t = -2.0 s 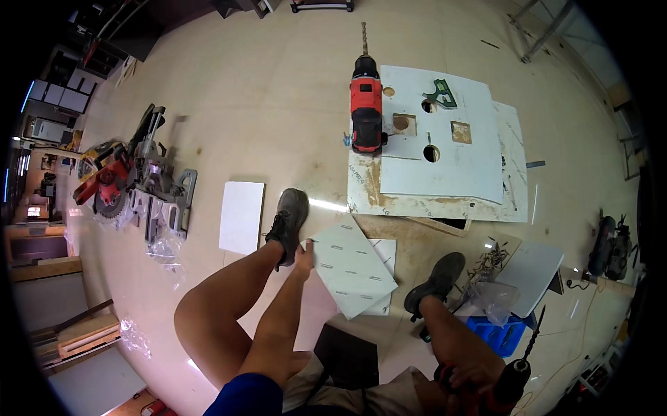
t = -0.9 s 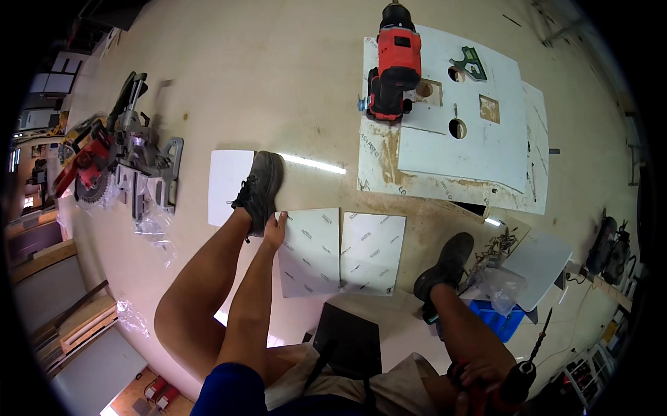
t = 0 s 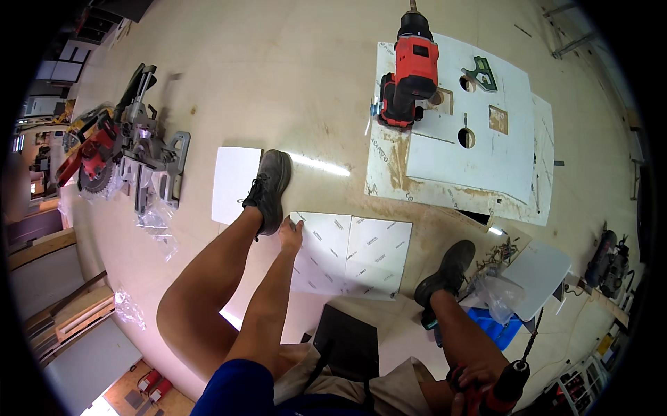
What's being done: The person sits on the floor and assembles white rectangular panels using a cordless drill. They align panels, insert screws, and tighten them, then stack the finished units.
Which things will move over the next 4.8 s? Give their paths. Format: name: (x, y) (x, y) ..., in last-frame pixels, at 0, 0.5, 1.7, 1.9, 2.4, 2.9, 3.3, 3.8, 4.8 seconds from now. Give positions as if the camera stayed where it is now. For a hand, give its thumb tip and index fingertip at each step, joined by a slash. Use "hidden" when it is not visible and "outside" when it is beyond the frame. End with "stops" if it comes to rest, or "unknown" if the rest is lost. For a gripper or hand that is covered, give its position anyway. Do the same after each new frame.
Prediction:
white panel with corner holes: (377, 258) (377, 258) (384, 258) (384, 259) (398, 273) (406, 287) (411, 334) (334, 378) (329, 368)
small red cordless drill: hidden hidden hidden hidden hidden hidden hidden (477, 392) (473, 379)
left hand: (301, 222)/(291, 215) (302, 225)/(292, 216) (377, 251)/(381, 214) (377, 250)/(379, 215) (385, 263)/(384, 235) (394, 274)/(392, 252) (384, 316)/(392, 305) (293, 335)/(306, 319) (286, 330)/(303, 316)

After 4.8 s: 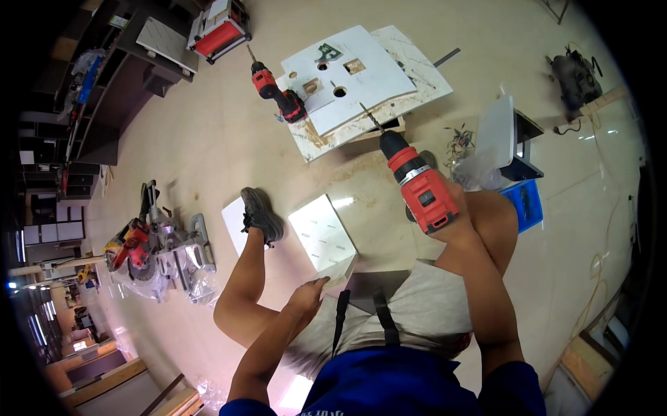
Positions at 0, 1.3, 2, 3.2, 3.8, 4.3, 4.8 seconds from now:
white panel with printed film: (322, 233) (322, 233) (322, 233) (322, 233) (319, 233) (338, 213) (346, 220)
white panel with corner holes: (335, 274) (330, 266) (309, 270) (289, 262) (292, 266) (298, 254) (301, 256)
small red cordless drill: (420, 187) (354, 100) stops
left hand: (321, 297)/(327, 278) (307, 286)/(309, 274) (298, 281)/(296, 280) (288, 276)/(284, 280) (291, 277)/(287, 279) (290, 269)/(287, 268) (291, 270)/(290, 268)
right hand: (411, 207)/(419, 184) (364, 110)/(366, 96) (341, 258)/(343, 255) (362, 234)/(367, 230) (342, 248)/(350, 242) (354, 243)/(350, 228) (355, 247)/(353, 241)

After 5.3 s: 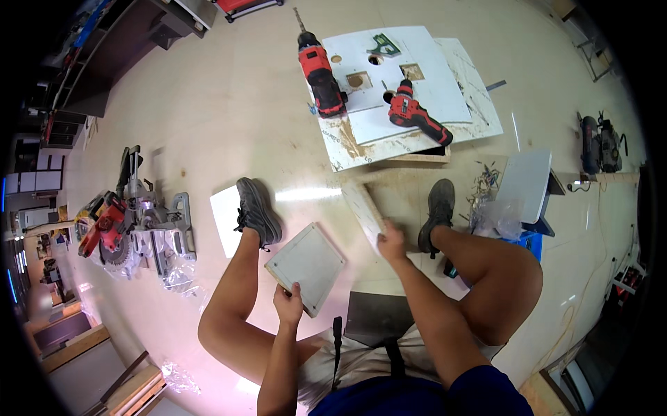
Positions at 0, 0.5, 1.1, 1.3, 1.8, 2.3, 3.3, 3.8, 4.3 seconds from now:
white panel with printed film: (365, 216) (376, 228) (384, 241) (375, 240) (384, 234) (377, 236) (394, 242) (395, 226) (403, 211)
white panel with corner holes: (306, 267) (305, 271) (313, 284) (300, 281) (293, 285) (310, 301) (293, 286) (300, 270) (304, 281)
left hand: (296, 283)/(292, 280) (292, 297)/(284, 295) (289, 305)/(285, 298) (277, 305)/(270, 299) (271, 308)/(264, 304) (283, 321)/(278, 312) (267, 311)/(262, 303) (263, 301)/(266, 293) (257, 321)/(263, 307)
right hand: (381, 236)/(383, 224) (403, 227)/(402, 217) (408, 233)/(408, 230) (403, 232)/(401, 231) (394, 235)/(400, 227) (388, 234)/(401, 221) (395, 226)/(395, 224) (407, 211)/(403, 216) (438, 225)/(424, 228)

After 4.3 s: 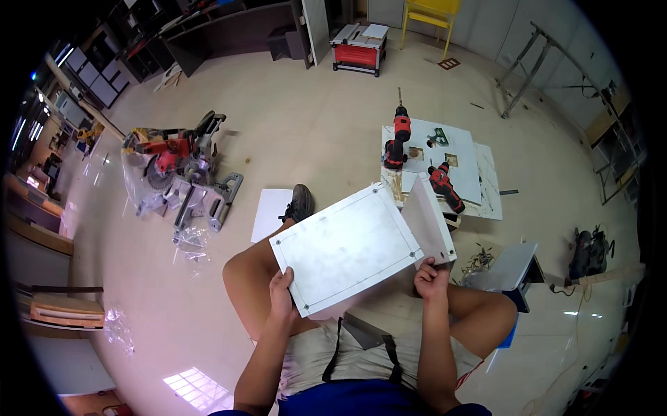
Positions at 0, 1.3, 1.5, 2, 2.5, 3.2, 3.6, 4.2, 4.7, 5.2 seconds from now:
white panel with printed film: (428, 220) (439, 232) (446, 232) (458, 234) (434, 247) (427, 253) (417, 236) (402, 244) (399, 250) (423, 247)
white panel with corner holes: (345, 250) (366, 251) (375, 249) (399, 247) (396, 273) (391, 273) (390, 278) (373, 259) (368, 266) (377, 262)
left hand: (290, 268)/(299, 262) (300, 272)/(313, 263) (313, 265)/(326, 259) (348, 247)/(362, 252) (370, 258)/(382, 268) (368, 259)/(375, 272) (369, 262)/(376, 270) (369, 255)/(372, 256) (367, 260)/(365, 255) (377, 252)/(372, 253)
right hand: (442, 254)/(433, 253) (458, 264)/(445, 258) (467, 265)/(450, 258) (468, 267)/(466, 266) (438, 275)/(444, 282) (431, 277)/(435, 280) (419, 262)/(423, 266) (405, 268)/(410, 272) (404, 270)/(406, 274) (418, 275)/(424, 277)

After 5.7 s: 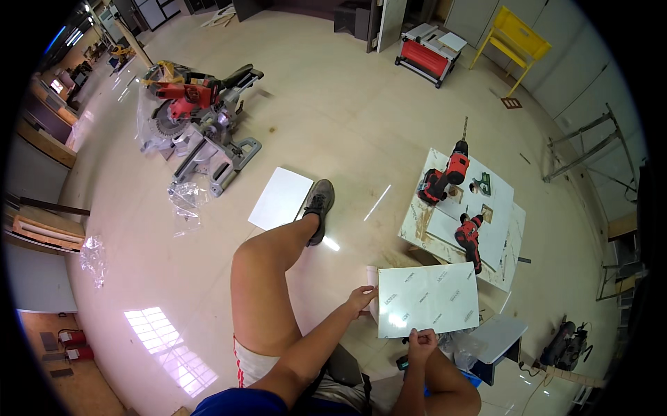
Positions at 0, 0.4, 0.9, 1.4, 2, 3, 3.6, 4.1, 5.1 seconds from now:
white panel with corner holes: (373, 295) (374, 298) (374, 298) (374, 301) (365, 275) (370, 275) (370, 275) (376, 305) (378, 307)
left hand: (381, 288)/(374, 288) (381, 288)/(375, 285) (374, 286)/(372, 280) (374, 286)/(372, 284) (381, 286)/(371, 274) (389, 287)/(375, 274) (393, 286)/(376, 271) (389, 291)/(384, 269) (393, 292)/(387, 269)
right hand: (414, 330)/(418, 335) (417, 325)/(422, 328) (415, 324)/(422, 319) (411, 324)/(417, 323) (409, 324)/(415, 322) (413, 323)/(420, 322) (416, 321)/(423, 322) stops

